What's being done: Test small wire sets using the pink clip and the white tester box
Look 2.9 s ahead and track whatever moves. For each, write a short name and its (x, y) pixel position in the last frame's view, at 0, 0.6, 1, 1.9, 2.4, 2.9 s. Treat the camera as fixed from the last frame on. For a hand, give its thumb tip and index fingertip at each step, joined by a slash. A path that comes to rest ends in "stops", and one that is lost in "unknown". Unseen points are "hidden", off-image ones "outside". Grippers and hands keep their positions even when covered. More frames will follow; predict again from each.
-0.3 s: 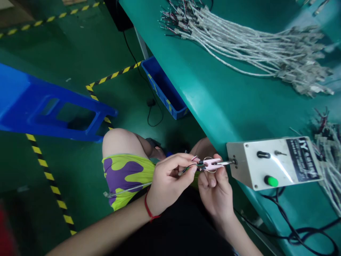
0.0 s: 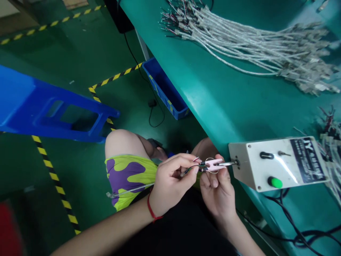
grey cable with thin colored wire ends: (147, 186) (147, 187) (146, 188) (136, 210) (134, 225) (131, 229)
left hand: (196, 168)/(198, 171) (198, 169)/(200, 172) (197, 169)/(199, 171) (195, 183)/(198, 187) (202, 208)/(209, 217) (202, 213)/(208, 217)

